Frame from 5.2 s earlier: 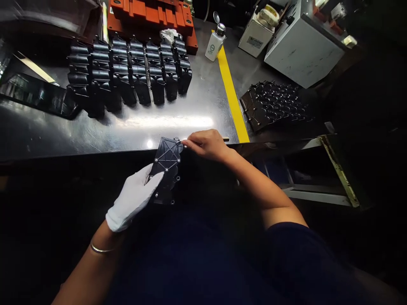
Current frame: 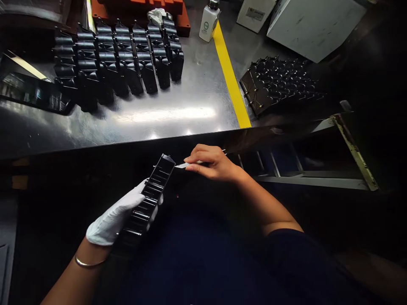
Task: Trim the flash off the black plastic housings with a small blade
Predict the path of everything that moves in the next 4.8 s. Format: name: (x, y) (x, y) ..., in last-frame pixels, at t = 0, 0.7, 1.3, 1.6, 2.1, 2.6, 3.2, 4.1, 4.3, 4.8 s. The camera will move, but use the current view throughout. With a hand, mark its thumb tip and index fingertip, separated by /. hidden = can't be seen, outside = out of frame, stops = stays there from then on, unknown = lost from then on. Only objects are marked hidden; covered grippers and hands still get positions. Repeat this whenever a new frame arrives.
black plastic housing: (149, 200) (149, 212) (162, 199) (160, 182) (165, 184) (160, 192) (169, 199) (168, 198) (168, 197) (169, 187)
small metal trimming blade: (194, 163) (194, 161) (190, 166) (199, 166) (202, 173) (205, 175) (205, 179) (198, 176) (198, 176) (193, 181)
left hand: (148, 194)/(160, 187) (150, 192)/(163, 196) (166, 187)/(169, 176) (168, 191)/(150, 172) (172, 195)/(155, 177) (161, 199)/(158, 183) (157, 208)/(164, 192) (167, 194)/(170, 182) (168, 192)/(173, 183) (167, 192)/(164, 170)
right hand: (186, 166)/(184, 163) (186, 165)/(183, 165) (183, 164)/(182, 172) (180, 184)/(189, 174) (181, 193)/(199, 180) (192, 179)/(200, 185) (189, 189)/(205, 190) (181, 207)/(194, 186) (179, 201)/(196, 184) (180, 194)/(185, 186)

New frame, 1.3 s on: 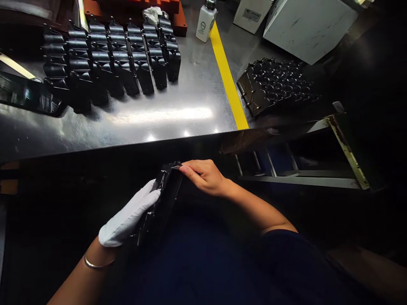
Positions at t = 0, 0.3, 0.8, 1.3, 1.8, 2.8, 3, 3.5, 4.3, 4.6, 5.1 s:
black plastic housing: (160, 203) (158, 185) (163, 187) (159, 196) (167, 203) (167, 202) (166, 201) (168, 191) (157, 187) stops
small metal trimming blade: (189, 169) (199, 169) (202, 177) (205, 178) (204, 182) (197, 180) (198, 180) (193, 185) (183, 175) (185, 177) (188, 180)
left hand: (165, 191)/(168, 179) (167, 195)/(148, 175) (171, 199)/(153, 180) (160, 203)/(157, 187) (156, 212)/(163, 197) (166, 199)/(169, 185) (167, 196)/(171, 186) (165, 195)/(162, 173) (153, 188)/(157, 174) (154, 187)/(159, 174) (153, 191)/(158, 181)
right hand: (182, 168)/(181, 175) (179, 188)/(189, 177) (180, 197)/(198, 184) (191, 183)/(199, 188) (188, 193)/(204, 194) (181, 212)/(193, 189) (178, 206)/(196, 188) (179, 198)/(184, 189) (180, 177)/(173, 171) (178, 179)/(179, 180) (182, 178)/(182, 179)

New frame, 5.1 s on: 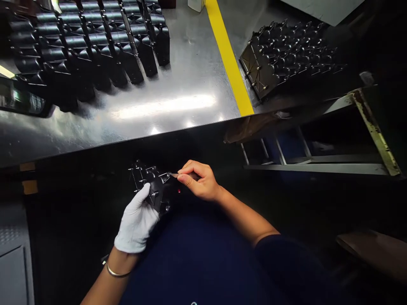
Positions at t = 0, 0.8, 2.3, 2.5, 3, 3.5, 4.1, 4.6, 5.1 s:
black plastic housing: (156, 186) (144, 187) (129, 180) (140, 181) (138, 182) (143, 190) (148, 189) (154, 195) (151, 193)
small metal trimming blade: (184, 176) (190, 191) (187, 173) (190, 167) (185, 170) (183, 186) (183, 173) (190, 164) (193, 193)
left hand: (151, 188)/(154, 178) (154, 199)/(158, 181) (145, 189)/(143, 172) (147, 181)/(149, 169) (142, 185)/(143, 167) (145, 199)/(150, 178) (148, 193)/(143, 180) (143, 194)/(151, 179) unknown
right hand: (177, 174)/(179, 175) (180, 218)/(188, 202) (169, 179)/(169, 167) (168, 172)/(170, 174) (169, 173)/(171, 175) (165, 211)/(175, 196) (167, 185)/(179, 181) (170, 181)/(181, 176) (186, 197)/(192, 202)

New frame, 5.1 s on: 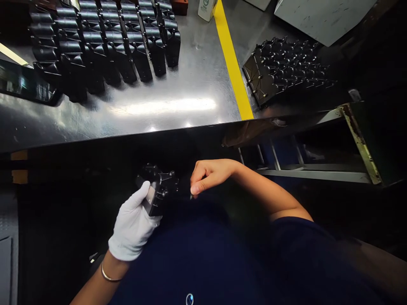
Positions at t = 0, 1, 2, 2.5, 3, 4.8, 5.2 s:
black plastic housing: (153, 186) (147, 179) (147, 179) (147, 179) (144, 179) (112, 182) (121, 181)
small metal trimming blade: (196, 186) (183, 176) (188, 174) (187, 175) (186, 170) (182, 180) (192, 163)
right hand: (190, 189)/(194, 196) (177, 174)/(173, 178) (182, 177)/(175, 176) (182, 176)/(176, 177) (178, 172)/(172, 171) (171, 180)/(175, 190) (177, 163)/(179, 159)

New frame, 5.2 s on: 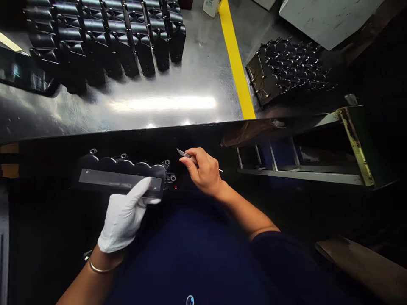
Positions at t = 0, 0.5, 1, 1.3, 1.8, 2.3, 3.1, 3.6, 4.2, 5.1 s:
black plastic housing: (122, 176) (117, 176) (146, 177) (148, 178) (151, 178) (155, 178) (157, 175) (170, 199) stops
small metal trimming blade: (194, 160) (196, 170) (204, 167) (203, 167) (203, 166) (206, 174) (194, 167) (196, 178) (188, 175) (189, 174)
left hand: (159, 191)/(151, 179) (158, 192)/(151, 174) (159, 179)/(164, 175) (163, 180)/(168, 178) (163, 179)/(168, 179) (164, 182)/(168, 180) (149, 164)/(154, 165) (170, 179)/(172, 190) (164, 180)/(166, 182) (169, 179)/(167, 183)
right hand: (180, 160)/(181, 155) (175, 172)/(178, 177) (183, 184)/(188, 184) (182, 184)/(189, 183) (183, 183)/(193, 183) (189, 193)/(197, 194) (174, 172)/(168, 165) (179, 182)/(181, 183) (181, 178)/(181, 187) (182, 177)/(183, 187)

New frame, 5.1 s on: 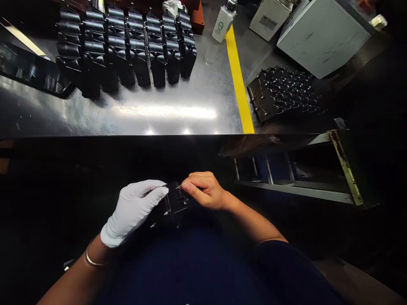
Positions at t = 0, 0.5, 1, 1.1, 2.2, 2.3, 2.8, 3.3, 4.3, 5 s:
black plastic housing: (169, 205) (169, 205) (166, 204) (167, 203) (169, 206) (169, 203) (168, 196) (163, 198) (163, 199) (169, 195)
small metal trimming blade: (191, 183) (191, 183) (192, 185) (193, 185) (197, 195) (198, 193) (197, 184) (197, 177) (194, 180) (199, 191)
left hand: (171, 186)/(168, 190) (172, 186)/(168, 191) (164, 186)/(162, 189) (164, 185)/(161, 189) (168, 191)/(165, 194) (168, 188)/(161, 190) (164, 177)/(162, 182) (164, 167)/(162, 184) (164, 169)/(159, 187) (163, 175)/(161, 184)
right hand: (184, 185)/(183, 195) (184, 187)/(184, 196) (186, 191)/(185, 198) (186, 191)/(185, 198) (181, 221)/(199, 206) (180, 217)/(197, 202) (178, 200)/(192, 190) (187, 178)/(187, 182) (182, 179)/(186, 187) (186, 195)/(198, 205)

